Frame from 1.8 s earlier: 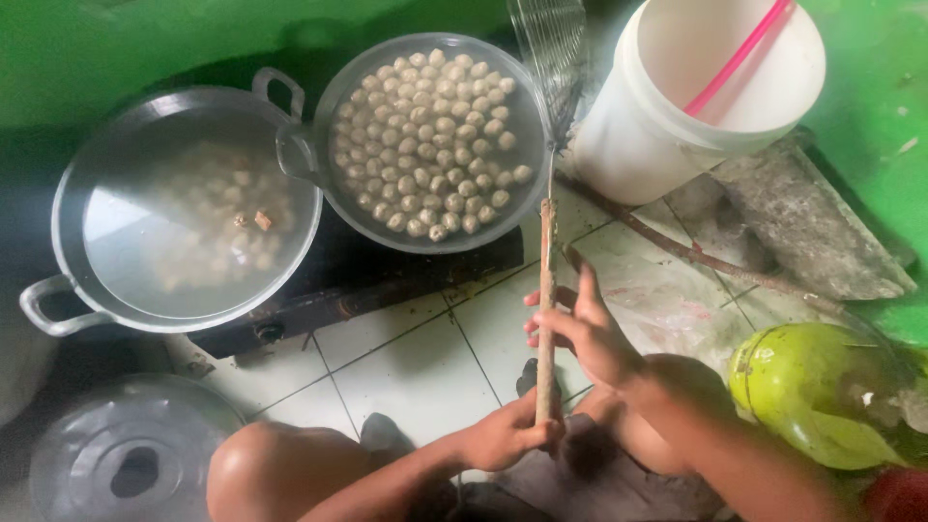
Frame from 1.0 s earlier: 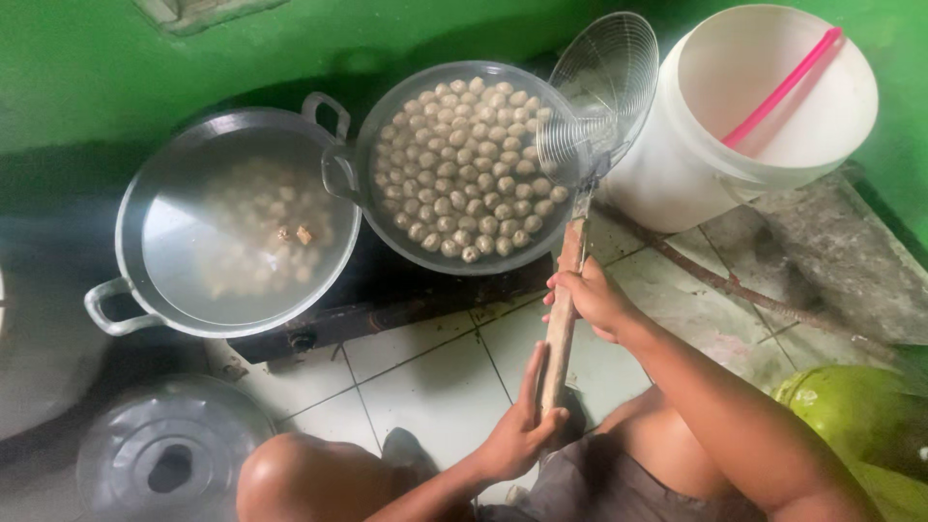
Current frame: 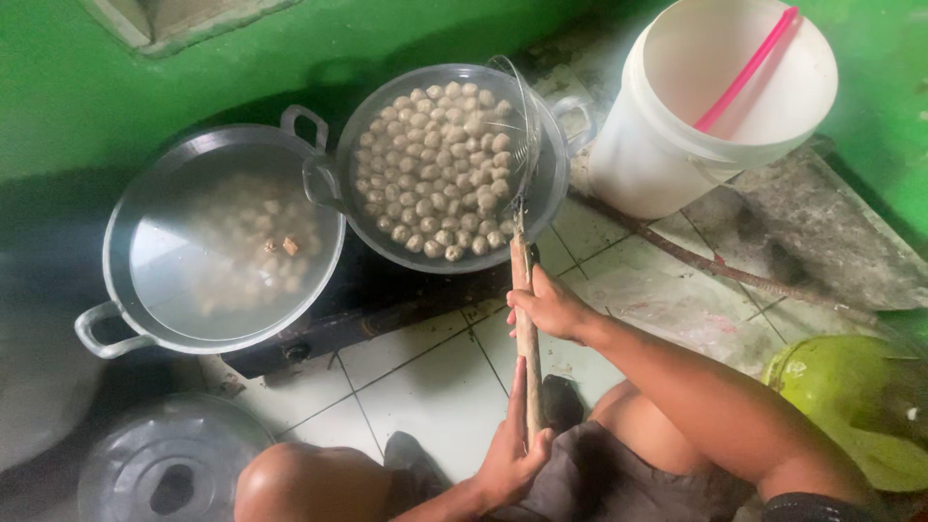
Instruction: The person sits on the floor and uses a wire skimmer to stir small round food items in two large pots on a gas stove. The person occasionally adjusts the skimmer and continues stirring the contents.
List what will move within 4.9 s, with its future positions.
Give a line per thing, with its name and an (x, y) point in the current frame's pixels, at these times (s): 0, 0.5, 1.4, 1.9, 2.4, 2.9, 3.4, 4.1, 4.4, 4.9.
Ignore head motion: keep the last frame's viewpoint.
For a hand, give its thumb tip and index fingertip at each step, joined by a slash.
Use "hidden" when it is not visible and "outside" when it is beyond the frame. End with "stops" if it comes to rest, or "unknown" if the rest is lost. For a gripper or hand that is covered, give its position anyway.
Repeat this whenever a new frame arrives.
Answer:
wire skimmer with wooden handle: (519, 220) (533, 197) (507, 227) (510, 210) (552, 178) (514, 196) (494, 197) (513, 210) (502, 214) (487, 201)
left hand: (549, 434)/(512, 363) (544, 421)/(517, 347) (543, 434)/(504, 367) (545, 435)/(511, 365) (511, 371)/(499, 307) (470, 343)/(461, 295) (491, 361)/(486, 316) (528, 423)/(540, 368) (520, 422)/(546, 395) (516, 427)/(551, 407)
right hand: (508, 295)/(511, 286) (517, 280)/(521, 268) (500, 302)/(507, 298) (504, 290)/(511, 284) (530, 246)/(539, 245) (510, 260)/(512, 262) (503, 274)/(510, 272) (507, 271)/(510, 275) (503, 284)/(504, 284) (498, 279)/(501, 273)

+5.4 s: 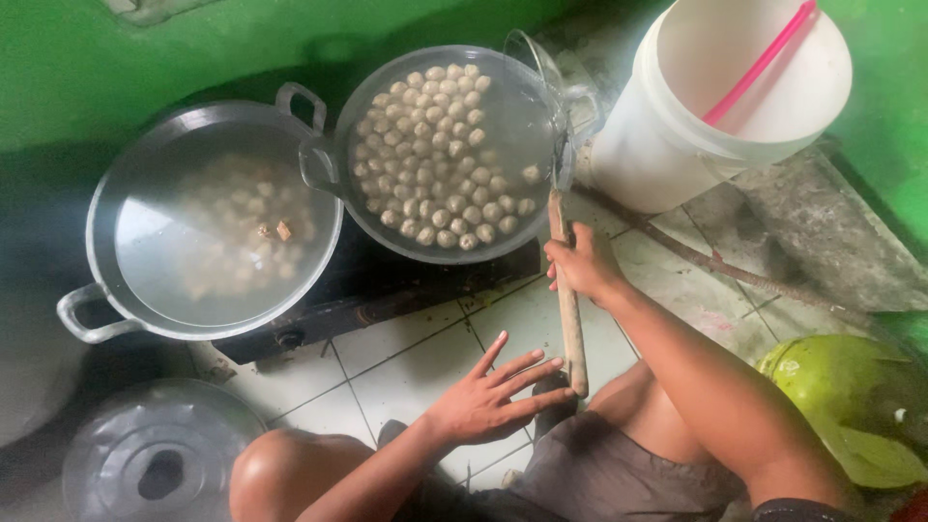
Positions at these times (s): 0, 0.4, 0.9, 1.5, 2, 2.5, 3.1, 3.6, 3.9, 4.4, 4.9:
wire skimmer with wooden handle: (555, 180) (526, 186) (494, 192) (548, 186) (513, 197) (501, 194) (537, 189) (520, 176) (512, 161) (555, 117) (522, 139)
left hand: (529, 414)/(566, 393) (525, 419)/(570, 407) (529, 423)/(569, 410) (531, 421)/(573, 405) (532, 424)/(575, 415) (534, 421)/(580, 417) (539, 415)/(580, 401) (542, 387)/(584, 377) (535, 384)/(578, 367) (513, 376)/(555, 346) (518, 370)/(566, 345)
right hand: (547, 245)/(551, 248) (528, 259)/(530, 263) (513, 274)/(508, 260) (540, 250)/(542, 254) (518, 271)/(519, 272) (514, 275)/(516, 263) (540, 249)/(542, 250) (541, 246)/(541, 245) (535, 246)/(537, 240) (550, 189)/(556, 182) (536, 197)/(529, 196)

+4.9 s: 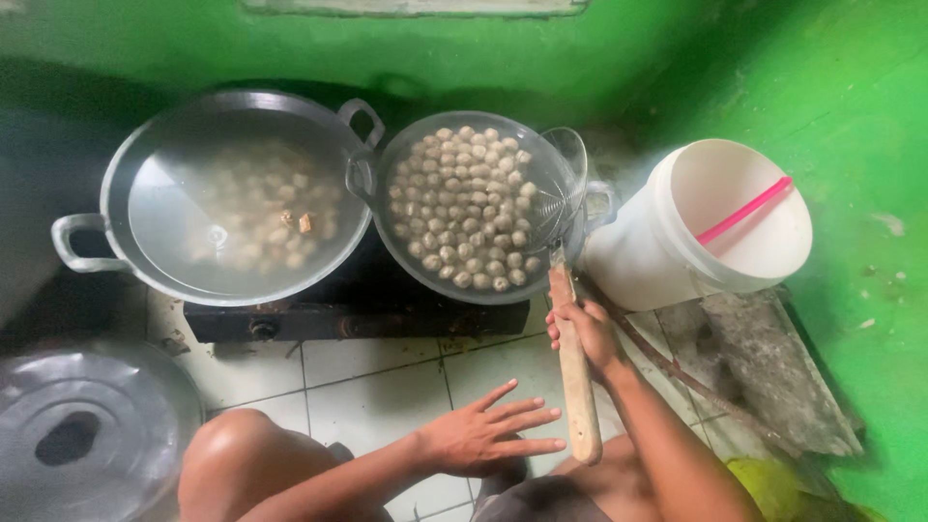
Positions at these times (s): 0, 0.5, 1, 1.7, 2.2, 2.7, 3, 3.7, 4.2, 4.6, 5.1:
wire skimmer with wooden handle: (557, 254) (533, 244) (576, 239) (538, 244) (540, 238) (569, 249) (548, 252) (522, 251) (567, 247) (537, 257) (517, 256)
right hand: (557, 305)/(549, 301) (535, 318)/(534, 319) (563, 296)/(563, 295) (544, 311)/(541, 311) (540, 311)/(543, 296) (562, 307)/(562, 303) (555, 309)/(552, 309) (528, 328)/(529, 319) (553, 307)/(556, 304) (537, 313)/(536, 315) (519, 329)/(521, 325)

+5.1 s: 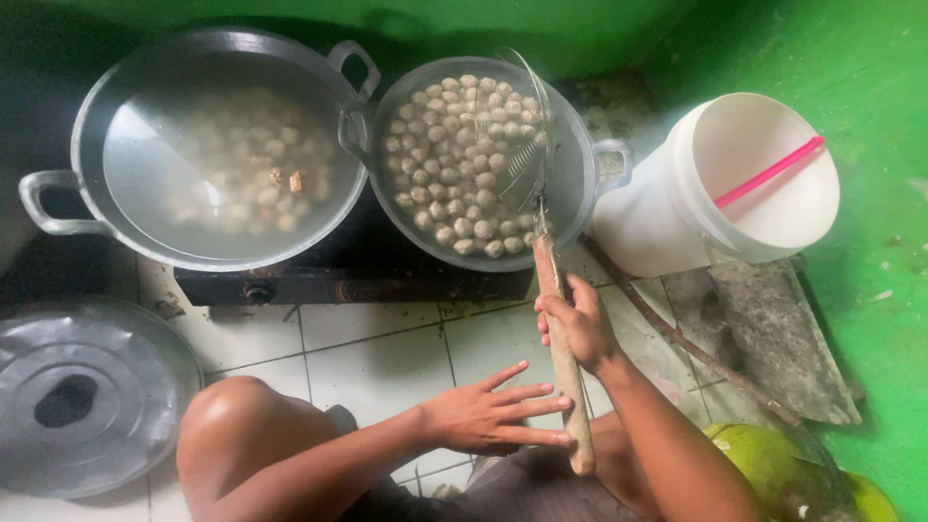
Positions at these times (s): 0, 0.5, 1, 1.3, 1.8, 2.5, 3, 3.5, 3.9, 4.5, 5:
wire skimmer with wooden handle: (541, 220) (586, 203) (567, 218) (556, 217) (538, 215) (570, 222) (548, 220) (573, 203) (584, 215) (560, 220) (555, 208)
right hand: (541, 299)/(542, 295) (567, 279)/(571, 265) (567, 278)/(566, 280) (559, 289)/(558, 289) (539, 300)/(540, 281) (559, 278)/(559, 278) (549, 294)/(547, 292) (558, 283)/(561, 272) (565, 279)/(568, 276) (560, 290)/(558, 287) (552, 292)/(553, 285)

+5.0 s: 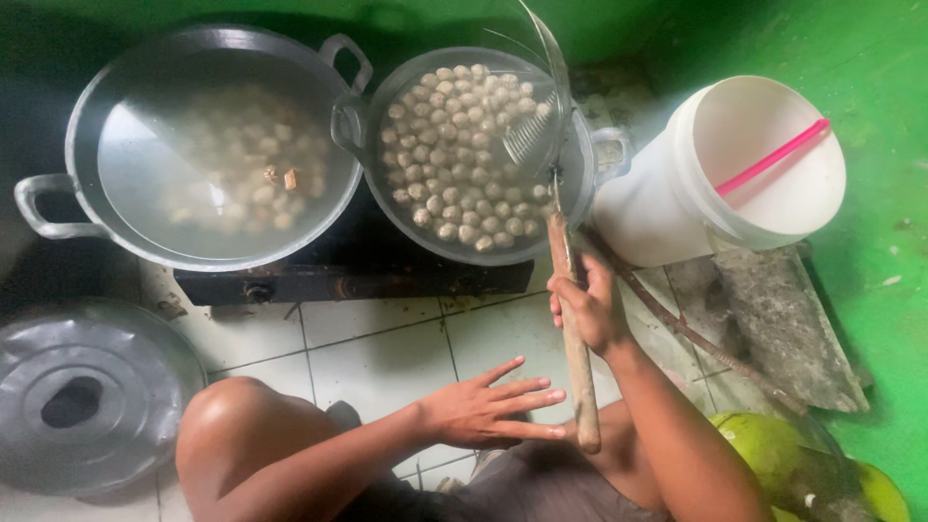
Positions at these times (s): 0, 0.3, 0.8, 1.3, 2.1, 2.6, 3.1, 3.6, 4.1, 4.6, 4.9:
wire skimmer with wooden handle: (555, 196) (581, 201) (568, 199) (556, 212) (594, 196) (564, 213) (558, 195) (577, 174) (577, 185) (552, 186) (546, 179)
left hand: (517, 437)/(561, 436) (518, 431)/(563, 434) (517, 434)/(562, 434) (516, 437)/(562, 431) (541, 391)/(585, 371) (537, 397)/(575, 371) (550, 395)/(574, 383) (548, 387)/(570, 385) (546, 370)/(573, 359) (556, 387)/(573, 381) (553, 390)/(572, 386)
right hand: (553, 280)/(555, 273) (570, 270)/(568, 267) (564, 275)/(563, 269) (558, 283)/(557, 283) (568, 254)/(565, 255) (539, 261)/(542, 262) (544, 264)/(544, 264) (555, 257)/(558, 245) (556, 246)/(560, 246) (541, 258)/(541, 256) (535, 260)/(538, 257)

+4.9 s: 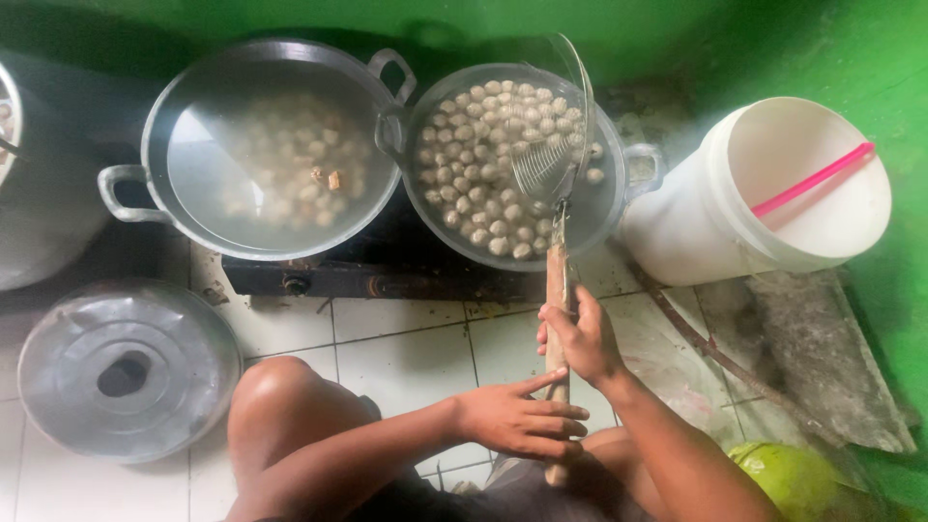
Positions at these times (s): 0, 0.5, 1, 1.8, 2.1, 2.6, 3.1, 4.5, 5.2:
wire skimmer with wooden handle: (558, 226) (604, 220) (581, 233) (582, 216) (608, 223) (567, 225) (548, 224) (559, 217) (597, 222)
left hand: (554, 448)/(574, 445) (549, 433)/(594, 436) (555, 437)/(586, 435) (548, 444)/(582, 452) (549, 433)/(592, 436) (549, 443)/(589, 456) (548, 453)/(590, 477) (540, 447)/(572, 455) (542, 434)/(579, 427)
right hand: (543, 308)/(547, 304) (577, 282)/(583, 281) (559, 288)/(560, 290) (560, 286)/(563, 283) (580, 277)/(579, 283) (552, 290)/(549, 291) (538, 304)/(541, 283) (546, 294)/(544, 286) (568, 281)/(571, 281)

